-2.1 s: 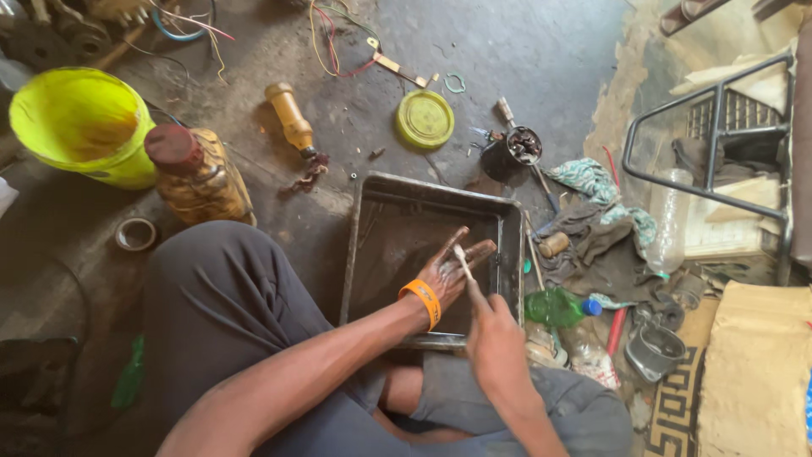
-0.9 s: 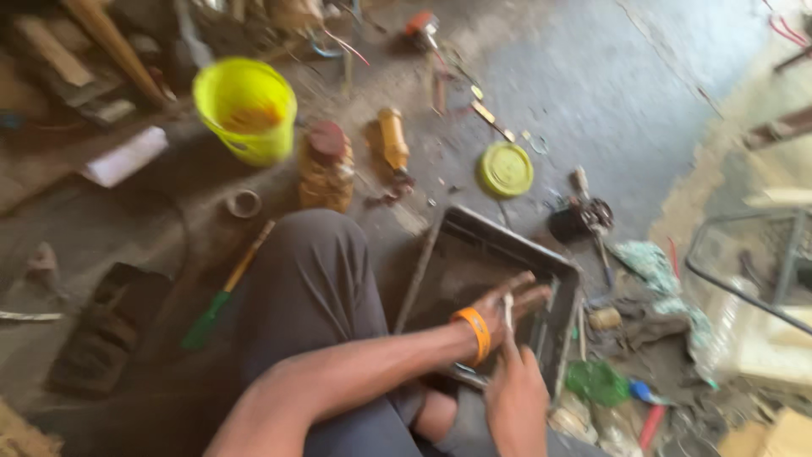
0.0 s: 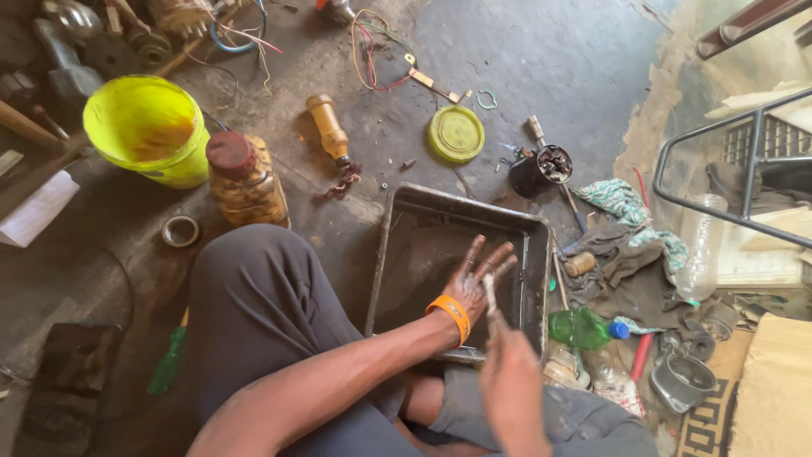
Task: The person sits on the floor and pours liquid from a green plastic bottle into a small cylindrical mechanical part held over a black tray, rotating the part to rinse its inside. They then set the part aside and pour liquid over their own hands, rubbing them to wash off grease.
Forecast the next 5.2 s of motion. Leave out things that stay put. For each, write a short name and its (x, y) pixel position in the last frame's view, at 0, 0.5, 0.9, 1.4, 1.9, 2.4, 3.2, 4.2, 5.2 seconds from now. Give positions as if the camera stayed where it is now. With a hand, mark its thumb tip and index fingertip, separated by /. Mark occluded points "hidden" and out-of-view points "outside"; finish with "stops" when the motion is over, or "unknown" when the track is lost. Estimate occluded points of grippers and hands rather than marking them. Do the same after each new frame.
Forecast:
white toothbrush: (492, 305) (490, 300) (481, 306) (501, 295) (486, 307) (514, 304) (499, 297) (498, 308) (529, 278)
left hand: (475, 296)/(508, 273) (477, 284)/(502, 254) (474, 285)/(510, 252) (481, 286)/(507, 263) (477, 296)/(501, 272) (479, 283)/(525, 267) (479, 270)/(518, 244) (494, 270)/(529, 240) (509, 283)/(537, 254)
right hand: (495, 343)/(498, 313) (485, 345)/(488, 310) (486, 358)/(487, 312) (495, 353)/(495, 312) (495, 346)/(496, 306) (511, 346)/(512, 310) (496, 339)/(499, 304) (516, 347)/(513, 303) (528, 341)/(527, 303)

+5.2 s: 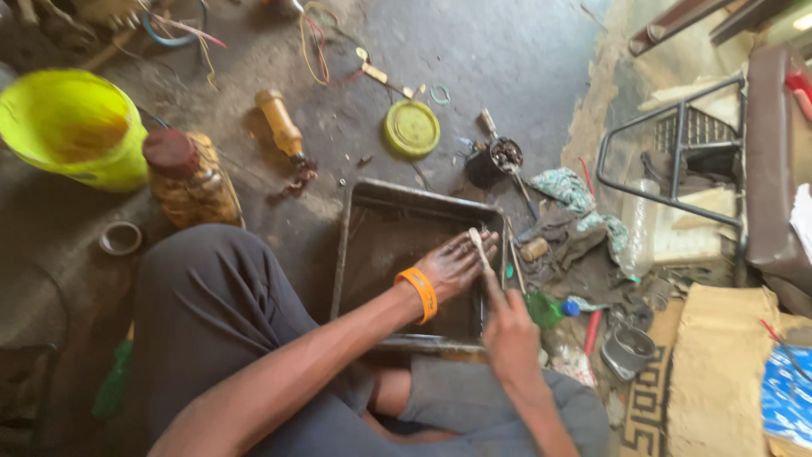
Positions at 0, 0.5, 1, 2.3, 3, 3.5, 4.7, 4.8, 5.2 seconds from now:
white toothbrush: (487, 265) (482, 266) (463, 273) (480, 379) (471, 432) stops
green plastic bottle with blue cap: (546, 308) (546, 308) (546, 308) (546, 308) (546, 308) (560, 295) (486, 274) (484, 273) (479, 275)
left hand: (468, 271)/(493, 241) (463, 275)/(495, 241) (452, 282)/(483, 243) (467, 285)/(502, 260) (455, 278)/(480, 254) (456, 271)/(470, 244) (450, 279)/(475, 252) (454, 277)/(481, 252) (459, 278)/(484, 249)
right hand: (488, 325)/(485, 289) (480, 320)/(479, 291) (470, 324)/(467, 296) (487, 391)/(492, 340) (560, 350)/(589, 334) (565, 298)/(571, 286) (500, 281)/(501, 262) (499, 285)/(499, 264) (495, 285)/(494, 263)

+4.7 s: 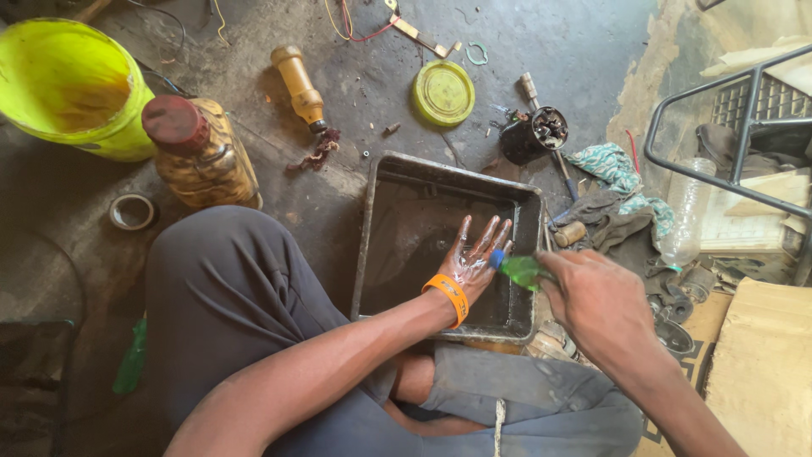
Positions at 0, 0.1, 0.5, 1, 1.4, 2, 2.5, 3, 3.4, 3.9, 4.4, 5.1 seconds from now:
green plastic bottle with blue cap: (528, 273) (525, 271) (520, 273) (519, 268) (522, 274) (537, 251) (520, 271) (523, 273) (540, 274) (541, 281) (539, 282) (543, 289)
left hand: (479, 266)/(508, 238) (484, 264)/(515, 238) (490, 266)/(520, 236) (489, 265)/(522, 237) (492, 266)/(524, 237) (488, 264)/(523, 236) (481, 255)/(516, 231) (474, 308)/(507, 238) (489, 265)/(511, 234) (492, 269)/(521, 233) (480, 291)/(512, 241) (483, 294)/(510, 261)
right hand: (543, 280)/(544, 258) (541, 284)/(542, 261) (537, 284)/(537, 259) (538, 280)/(539, 256) (543, 292)/(542, 269) (553, 266)/(555, 240) (540, 285)/(541, 260) (542, 290)/(543, 264) (560, 289)/(560, 262) (558, 293)/(563, 267) stops

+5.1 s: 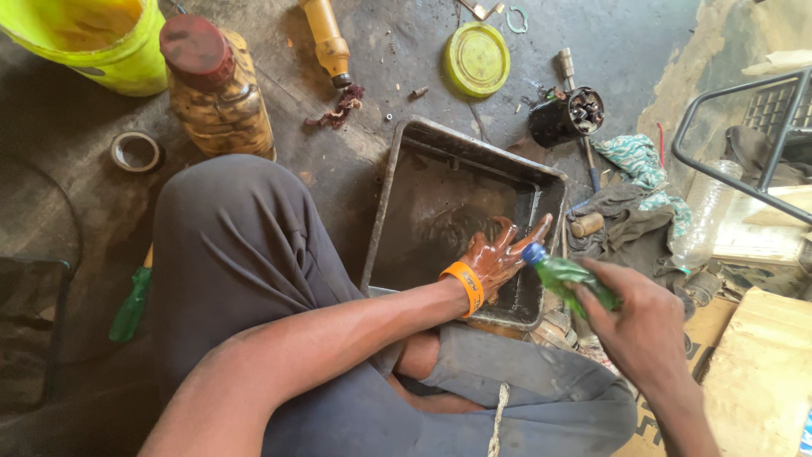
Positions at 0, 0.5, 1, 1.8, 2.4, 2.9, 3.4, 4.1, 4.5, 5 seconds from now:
white toothbrush: (497, 423) (497, 423) (497, 423) (525, 298) (495, 241) (478, 248) (471, 254) (475, 245) (470, 241) (477, 240)
green plastic bottle with blue cap: (568, 281) (588, 271) (585, 282) stops
left hand: (493, 277)/(524, 247) (495, 253)/(535, 235) (497, 255)/(537, 237) (470, 235)/(519, 221) (481, 242)/(513, 211) (472, 254)/(489, 217) (475, 225)/(502, 200) (471, 219)/(488, 193) (477, 217)/(495, 194) (471, 210)/(490, 184)
right hand: (581, 289)/(587, 261) (587, 277)/(604, 271) (583, 307)/(634, 290) (533, 354)/(539, 316) (498, 276)/(498, 244) (480, 275)/(484, 247) (470, 291)/(475, 250) (474, 293)/(475, 246) (469, 287)/(470, 247) (472, 285)/(476, 240)

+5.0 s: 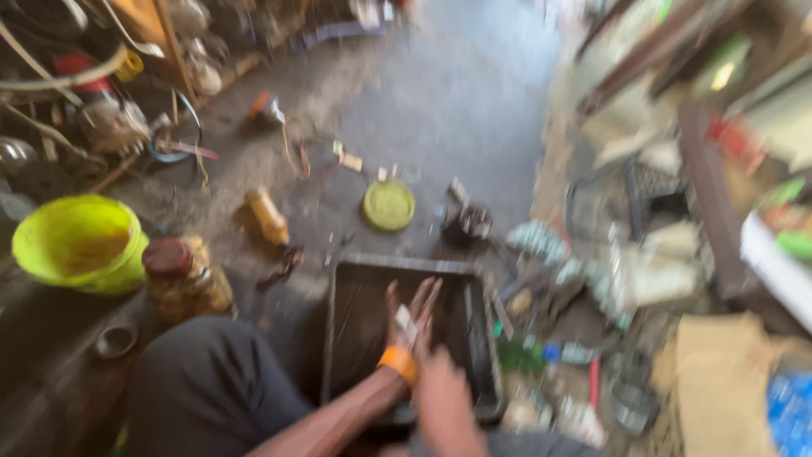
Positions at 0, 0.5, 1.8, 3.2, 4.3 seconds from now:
white toothbrush: (415, 340) (419, 360) (426, 357) (424, 357) (460, 342)
left hand: (410, 317)/(421, 291) (417, 328)/(425, 302) (429, 337)/(436, 300) (424, 327)/(436, 291) (428, 326)/(450, 289)
right hand: (426, 384)/(419, 341) (443, 401)/(429, 358) (449, 389)/(442, 346) (442, 393)/(438, 344) (467, 377)/(463, 353)

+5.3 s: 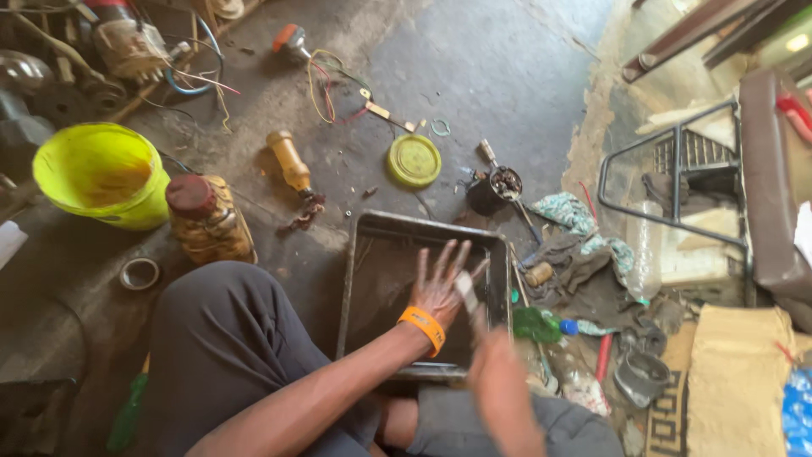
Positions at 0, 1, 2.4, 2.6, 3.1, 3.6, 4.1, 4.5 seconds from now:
white toothbrush: (476, 311) (467, 313) (503, 307) (497, 317) (438, 306) (436, 299) (425, 305) (484, 391)
left hand: (464, 285)/(492, 251) (442, 308)/(485, 262) (461, 284)/(457, 220) (439, 284)/(464, 256) (421, 258)/(439, 232) (428, 255)/(455, 232) (435, 264)/(452, 231) (450, 267)/(483, 236)
right hand: (482, 347)/(478, 310) (484, 345)/(482, 306) (505, 342)/(512, 310) (501, 347)/(503, 314) (448, 340)/(440, 305) (448, 342)/(443, 310) (442, 341)/(437, 310) (499, 412)/(497, 374)

